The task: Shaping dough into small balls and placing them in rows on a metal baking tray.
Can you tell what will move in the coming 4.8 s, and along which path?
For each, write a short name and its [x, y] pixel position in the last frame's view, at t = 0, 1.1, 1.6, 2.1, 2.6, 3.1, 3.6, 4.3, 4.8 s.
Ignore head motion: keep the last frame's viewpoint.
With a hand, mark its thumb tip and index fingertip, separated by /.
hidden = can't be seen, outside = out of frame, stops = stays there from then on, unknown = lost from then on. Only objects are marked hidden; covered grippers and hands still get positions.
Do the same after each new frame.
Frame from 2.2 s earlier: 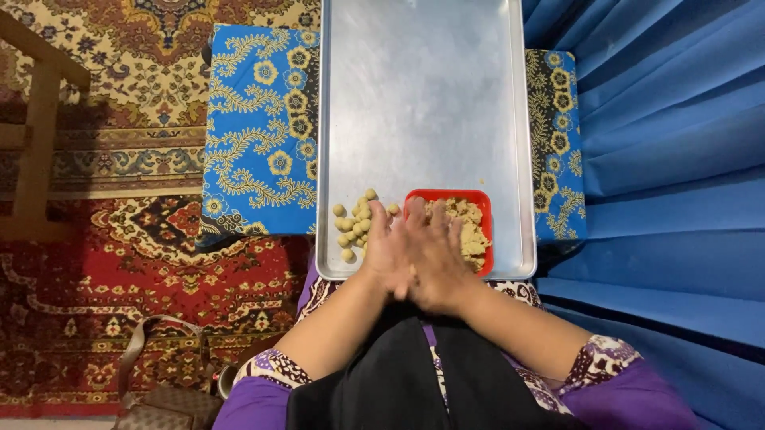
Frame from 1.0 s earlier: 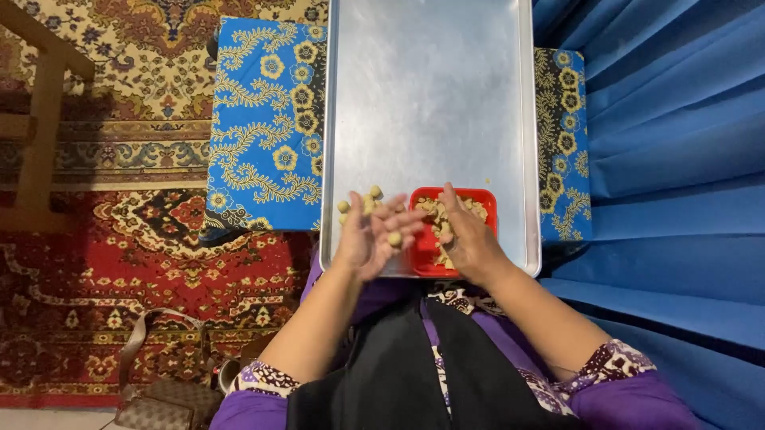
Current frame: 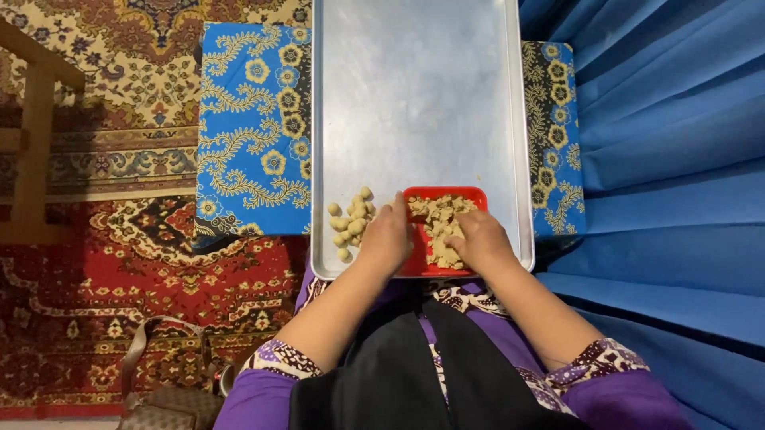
left hand: [412, 233]/[396, 195] [419, 209]/[400, 187] [413, 201]/[438, 210] [378, 198]/[442, 204] [389, 202]/[428, 188] [387, 205]/[441, 198] [394, 224]/[452, 210] [377, 196]/[453, 194] [390, 214]/[448, 211]
right hand: [450, 242]/[457, 218] [463, 205]/[454, 203] [418, 246]/[413, 249] [435, 242]/[430, 229] [400, 280]/[407, 204] [423, 253]/[438, 197] [405, 256]/[439, 181] [405, 254]/[440, 192] [406, 237]/[445, 180]

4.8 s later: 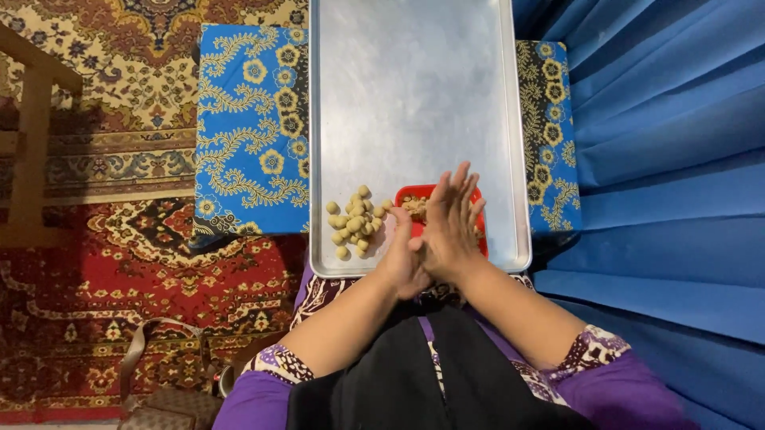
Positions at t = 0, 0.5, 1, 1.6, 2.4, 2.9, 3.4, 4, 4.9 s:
left hand: [385, 212]/[442, 208] [398, 217]/[436, 214] [395, 255]/[424, 199] [365, 203]/[431, 190] [378, 203]/[435, 201] [384, 196]/[450, 209] [386, 235]/[440, 224] [377, 199]/[432, 213] [369, 209]/[431, 207]
right hand: [401, 234]/[438, 177] [390, 258]/[413, 195] [393, 291]/[425, 199] [399, 262]/[420, 203] [405, 242]/[423, 183] [401, 241]/[429, 180] [393, 243]/[420, 182] [390, 293]/[399, 223] [386, 302]/[398, 224]

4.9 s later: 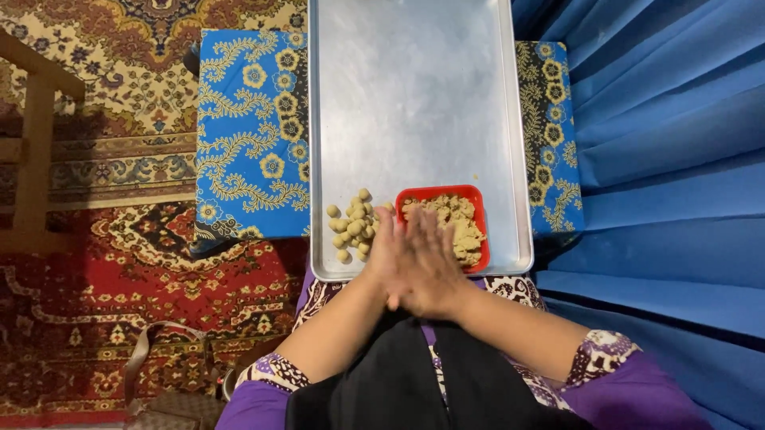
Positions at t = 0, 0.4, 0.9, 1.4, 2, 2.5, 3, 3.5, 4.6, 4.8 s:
left hand: [369, 211]/[430, 208] [372, 201]/[424, 211] [370, 212]/[428, 211] [364, 201]/[435, 204] [367, 203]/[421, 203] [373, 207]/[434, 204] [380, 207]/[448, 216] [383, 206]/[450, 212] [364, 205]/[419, 208] [371, 201]/[442, 194]
right hand: [386, 304]/[397, 225] [383, 305]/[395, 226] [392, 281]/[407, 214] [394, 275]/[415, 204] [392, 292]/[392, 224] [404, 259]/[416, 199] [406, 257]/[432, 183] [398, 247]/[424, 181] [385, 309]/[384, 233] [399, 248]/[423, 182]

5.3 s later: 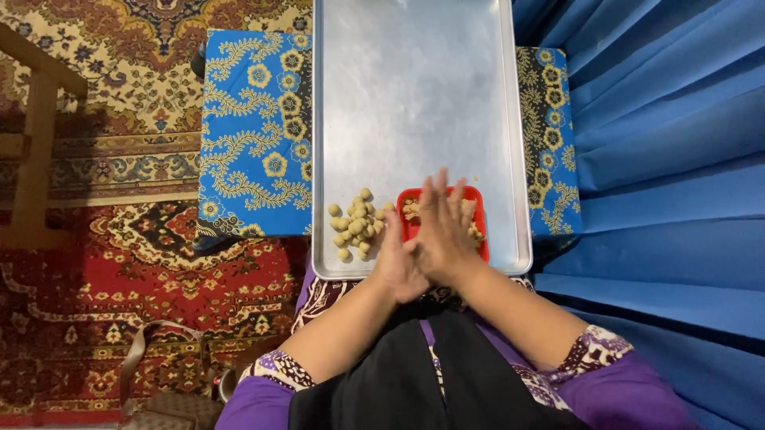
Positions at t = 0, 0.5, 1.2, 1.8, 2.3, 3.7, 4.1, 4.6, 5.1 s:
left hand: [378, 199]/[438, 210] [386, 234]/[429, 215] [362, 206]/[423, 210] [378, 208]/[433, 220] [343, 195]/[388, 199] [397, 198]/[428, 208] [410, 216]/[430, 218] [358, 200]/[415, 202] [390, 221]/[442, 204]
right hand: [402, 239]/[424, 182] [393, 253]/[419, 181] [391, 276]/[407, 210] [410, 239]/[428, 195] [428, 224]/[433, 202] [422, 241]/[421, 228] [421, 252]/[413, 249] [434, 229]/[430, 202] [404, 248]/[434, 178]

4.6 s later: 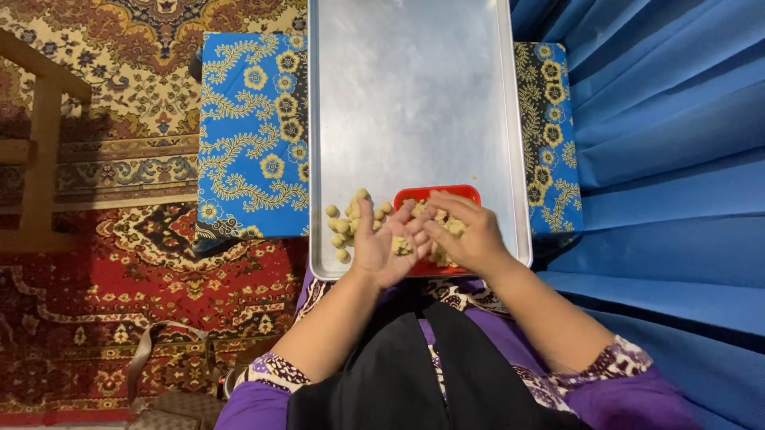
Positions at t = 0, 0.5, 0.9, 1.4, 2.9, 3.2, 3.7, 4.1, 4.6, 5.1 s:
left hand: [352, 201]/[410, 201] [384, 222]/[437, 204] [379, 230]/[433, 210] [375, 210]/[430, 214] [318, 226]/[390, 210] [337, 216]/[380, 237] [326, 221]/[383, 229] [327, 220]/[394, 215] [321, 227]/[415, 205] [333, 270]/[403, 226]
right hand: [427, 229]/[424, 202] [398, 249]/[428, 177] [395, 253]/[430, 181] [378, 272]/[401, 198] [353, 283]/[364, 213] [340, 345]/[347, 239] [355, 307]/[370, 229] [355, 305]/[373, 225] [359, 284]/[392, 188] [349, 289]/[373, 203]

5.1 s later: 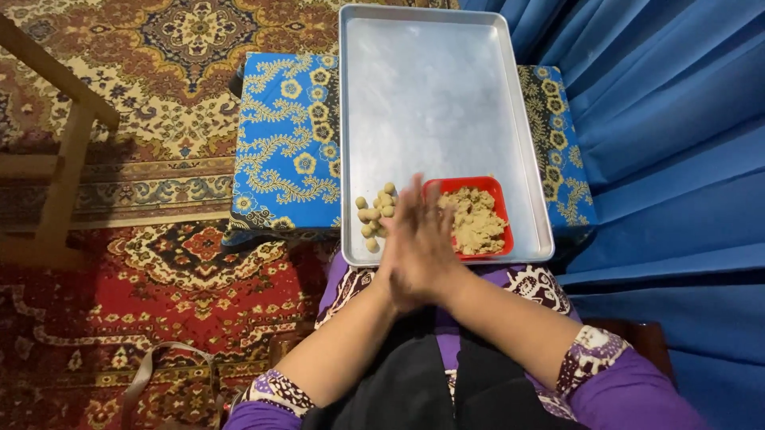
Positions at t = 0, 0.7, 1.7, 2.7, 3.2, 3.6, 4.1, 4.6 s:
left hand: [375, 239]/[434, 208] [361, 207]/[437, 196] [375, 279]/[417, 202] [361, 278]/[388, 213] [361, 208]/[428, 201] [363, 270]/[388, 207] [349, 209]/[413, 203] [352, 203]/[421, 192]
right hand: [385, 265]/[408, 186] [397, 245]/[422, 180] [382, 259]/[412, 189] [377, 286]/[392, 206] [379, 304]/[383, 225] [383, 279]/[403, 197] [380, 294]/[393, 210] [385, 265]/[407, 191]

